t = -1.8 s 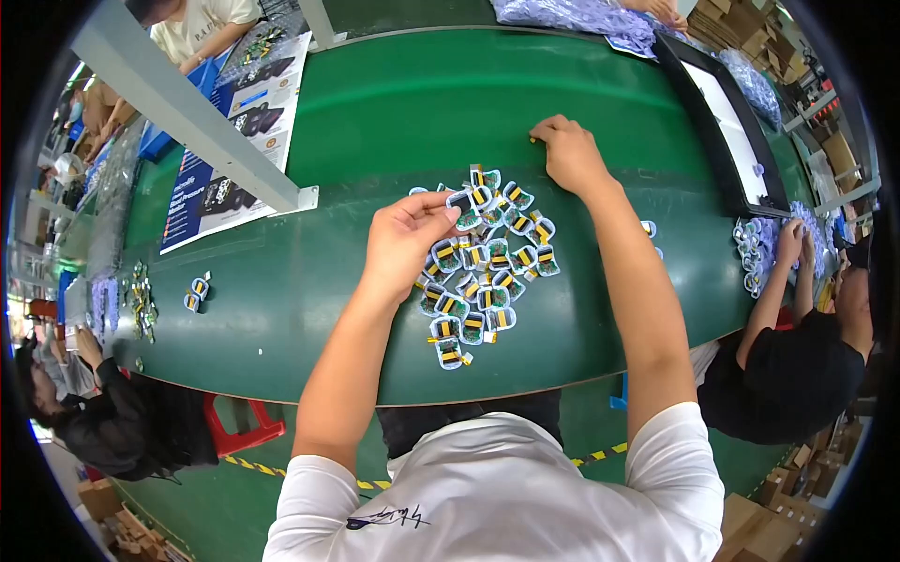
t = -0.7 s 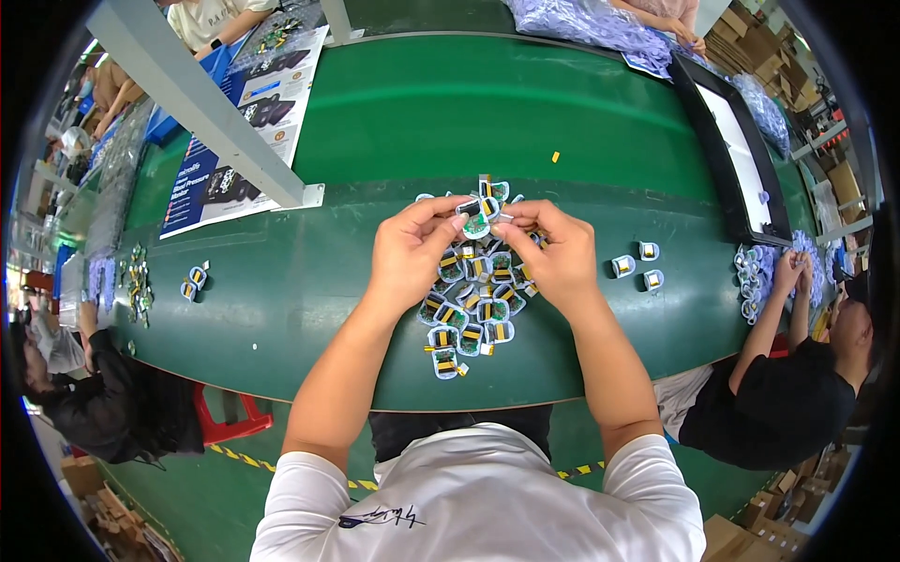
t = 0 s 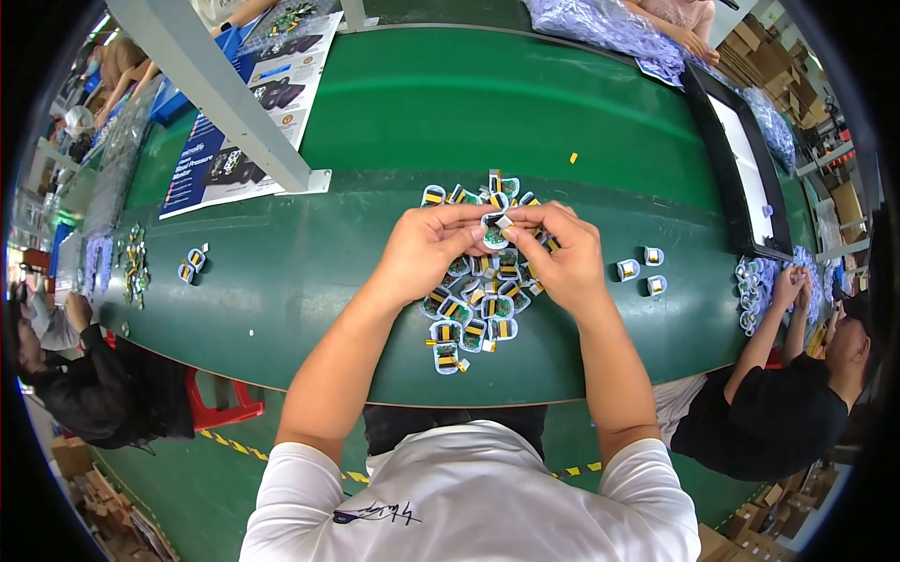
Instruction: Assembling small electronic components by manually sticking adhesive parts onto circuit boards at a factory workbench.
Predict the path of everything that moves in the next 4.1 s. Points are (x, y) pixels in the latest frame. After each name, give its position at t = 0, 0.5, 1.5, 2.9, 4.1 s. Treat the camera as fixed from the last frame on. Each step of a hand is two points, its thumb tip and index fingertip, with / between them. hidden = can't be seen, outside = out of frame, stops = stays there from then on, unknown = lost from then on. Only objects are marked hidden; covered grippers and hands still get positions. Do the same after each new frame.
small white casing with circuit board: (495, 230) (497, 235) (494, 218) (608, 268) (650, 254)
small white casing with circuit board: (435, 197) (435, 197) (435, 197) (467, 180) (505, 194)
left hand: (482, 228)/(494, 210) (483, 232)/(496, 215) (480, 226)/(489, 203) (483, 173)/(467, 167) (499, 177)/(491, 179)
right hand: (513, 233)/(513, 214) (507, 238)/(509, 229) (501, 242)/(506, 221) (607, 263)/(612, 256) (511, 195)/(506, 162)

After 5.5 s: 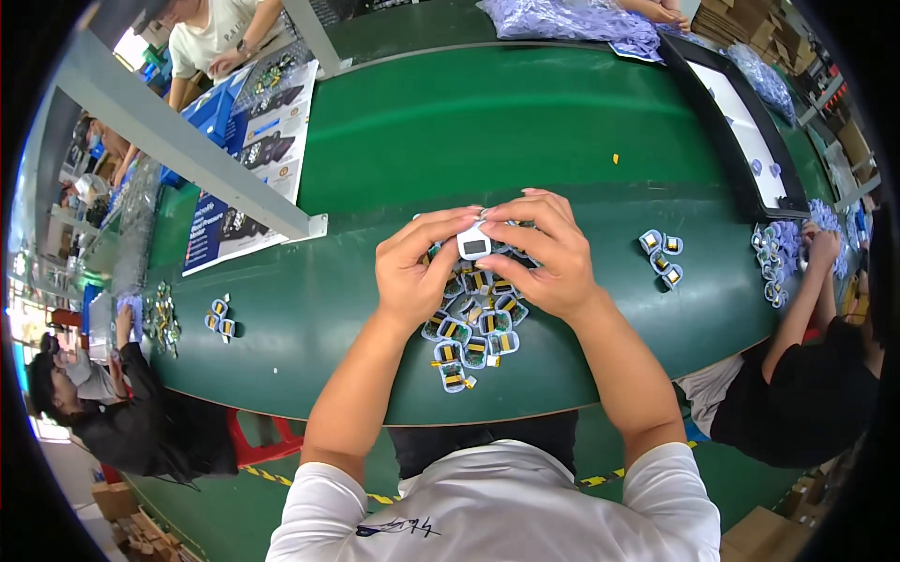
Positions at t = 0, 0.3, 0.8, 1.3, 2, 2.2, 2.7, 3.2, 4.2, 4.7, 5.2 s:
left hand: (455, 238)/(469, 219) (457, 243)/(468, 224) (464, 240)/(469, 229) (460, 240)/(466, 218) (458, 246)/(468, 226) (464, 246)/(473, 226) (455, 244)/(463, 220) (459, 249)/(471, 232) (454, 247)/(467, 228) (459, 237)/(464, 231) (460, 237)/(470, 237)
right hand: (483, 266)/(487, 233) (481, 264)/(483, 232) (481, 258)/(473, 234) (484, 260)/(482, 237) (466, 283)/(464, 246) (510, 264)/(512, 244) (539, 205)/(535, 174) (530, 208)/(528, 190) (514, 238)/(503, 213) (497, 252)/(479, 225) (484, 260)/(469, 229)

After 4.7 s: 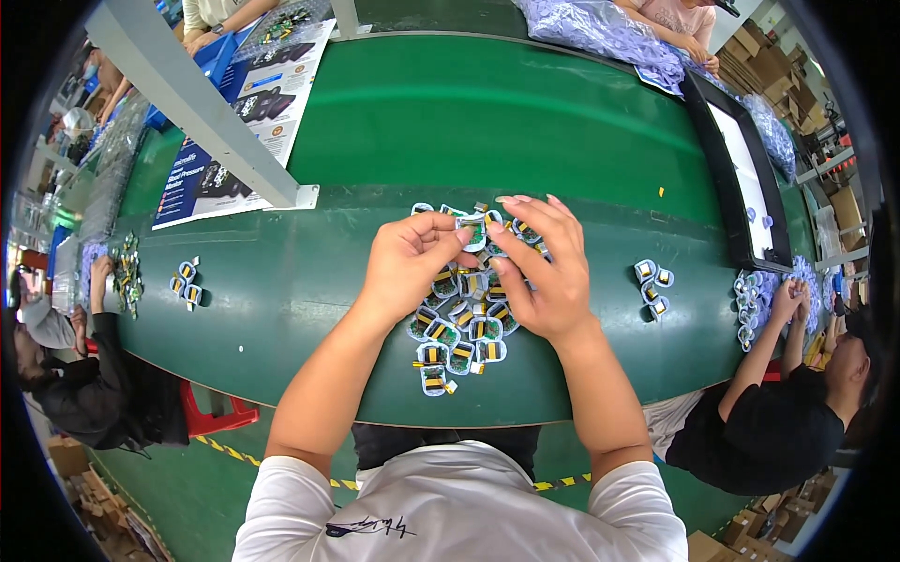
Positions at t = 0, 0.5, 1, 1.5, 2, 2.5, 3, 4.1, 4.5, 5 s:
small white casing with circuit board: (472, 233) (477, 235) (478, 231) (484, 244) (480, 244) (499, 269) (502, 270) (466, 223) (469, 225) (483, 239)
yellow adhesive backing strip: hidden hidden hidden hidden hidden (506, 262) (510, 265) (556, 187) (587, 198) (587, 198)
left hand: (463, 234)/(468, 229) (467, 235)/(476, 236) (462, 238)/(473, 241) (468, 243)/(480, 245) (466, 244)/(475, 246) (478, 255)/(485, 250) (476, 266)/(484, 258) (458, 221)/(464, 207) (455, 222)/(467, 210) (470, 237)/(479, 219)
right hand: (504, 258)/(493, 228) (489, 263)/(481, 230) (482, 272)/(481, 243) (486, 268)/(485, 235) (496, 257)/(494, 226) (506, 256)/(508, 258) (504, 260)/(508, 261) (570, 174)/(560, 159) (499, 249)/(497, 213) (502, 235)/(502, 228)

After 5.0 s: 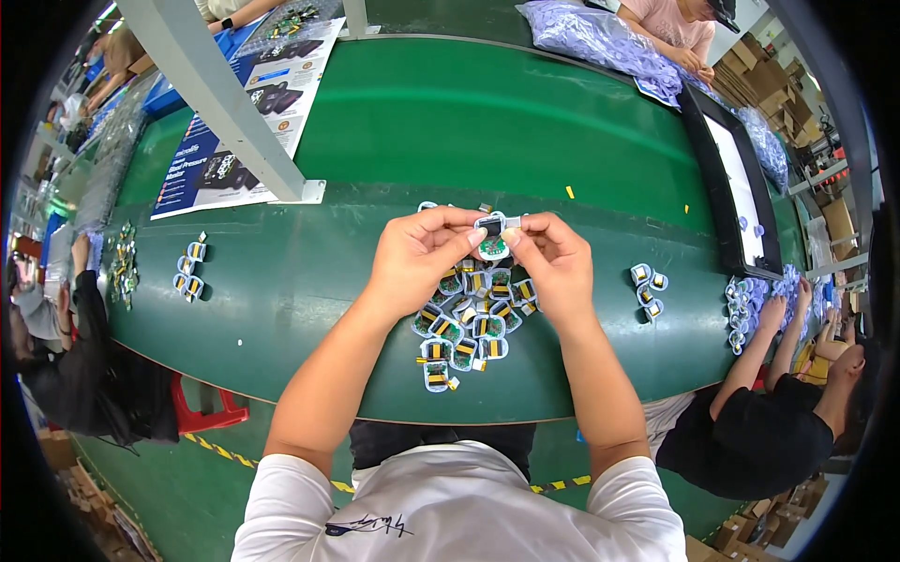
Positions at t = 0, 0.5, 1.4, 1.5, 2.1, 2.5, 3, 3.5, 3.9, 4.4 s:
small white casing with circuit board: (491, 237) (493, 249) (494, 252) (493, 247) (488, 229) (520, 254) (630, 260) stops
small white casing with circuit board: (427, 208) (427, 208) (427, 208) (427, 208) (427, 208) (427, 208) (420, 220) (482, 246) (491, 253) (486, 252)
left hand: (476, 237)/(485, 219) (480, 247)/(487, 232) (481, 255)/(488, 238) (481, 253)/(488, 235) (472, 238)/(481, 216) (479, 241)/(479, 213) (414, 216)/(419, 198) (473, 243)/(474, 192) (482, 251)/(486, 246) (469, 243)/(481, 231)
right hand: (506, 236)/(506, 230) (505, 254)/(503, 243) (510, 248)/(513, 243) (516, 243)/(517, 236) (492, 254)/(493, 234) (540, 248)/(546, 234) (635, 241)/(641, 229) (505, 247)/(507, 220) (498, 260)/(499, 238) (556, 228)/(556, 207)

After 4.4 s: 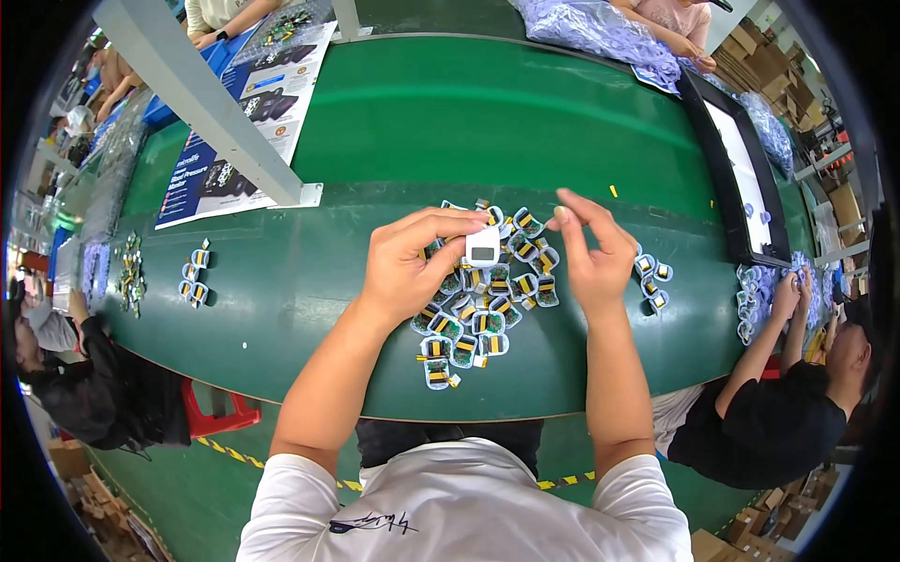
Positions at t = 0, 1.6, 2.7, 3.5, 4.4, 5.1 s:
small white casing with circuit board: (482, 247) (484, 224) (481, 235) (474, 227) (475, 233) (498, 260)
left hand: (465, 239)/(476, 226) (469, 232)/(479, 215) (470, 239)/(478, 232) (461, 228)/(468, 233) (470, 232)/(481, 227) (480, 250)/(489, 243)
right hand: (554, 221)/(552, 199) (489, 262)/(481, 241) (504, 256)/(499, 229) (510, 250)/(504, 220) (478, 257)/(483, 228) (510, 250)/(512, 248)

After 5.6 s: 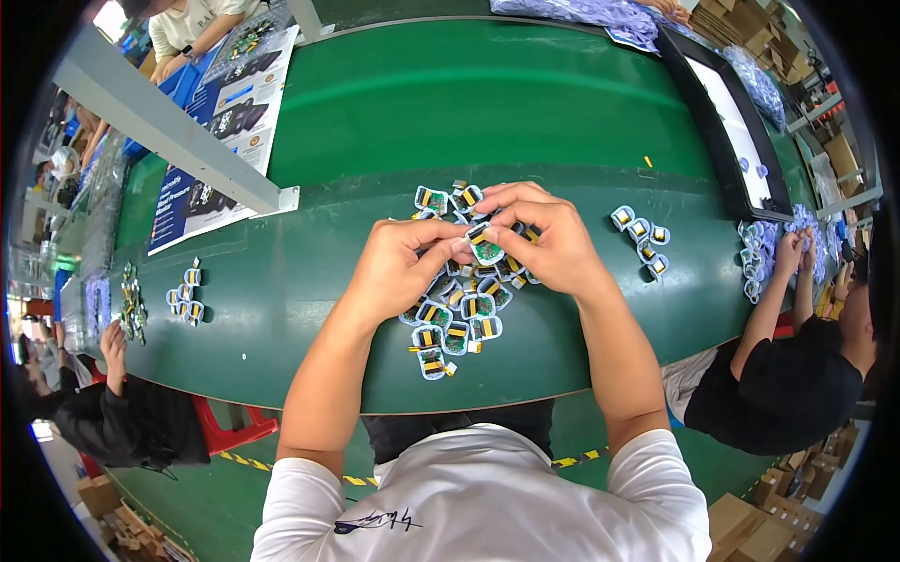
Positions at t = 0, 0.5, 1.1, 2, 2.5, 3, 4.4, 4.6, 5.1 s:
small white casing with circuit board: (484, 244) (485, 250) (470, 242) (445, 197) (454, 204) (467, 222) (469, 213) (465, 210) (465, 204)
yellow adhesive backing strip: (480, 237) (478, 243) (450, 234) (518, 144) stops
left hand: (459, 241)/(469, 233) (460, 245)/(468, 237) (458, 239)/(461, 225) (433, 201)/(436, 182) (437, 208)/(441, 185) (455, 221)/(459, 203) (456, 221)/(460, 198) (452, 217)/(455, 197) (449, 223)/(458, 201)
right hand: (491, 234)/(495, 234) (491, 238)/(494, 238) (477, 242)/(476, 234) (494, 196)/(491, 207) (487, 222)/(484, 200) (481, 234)/(477, 225) (494, 216)/(492, 199) (481, 230)/(480, 208) (475, 230)/(476, 215)

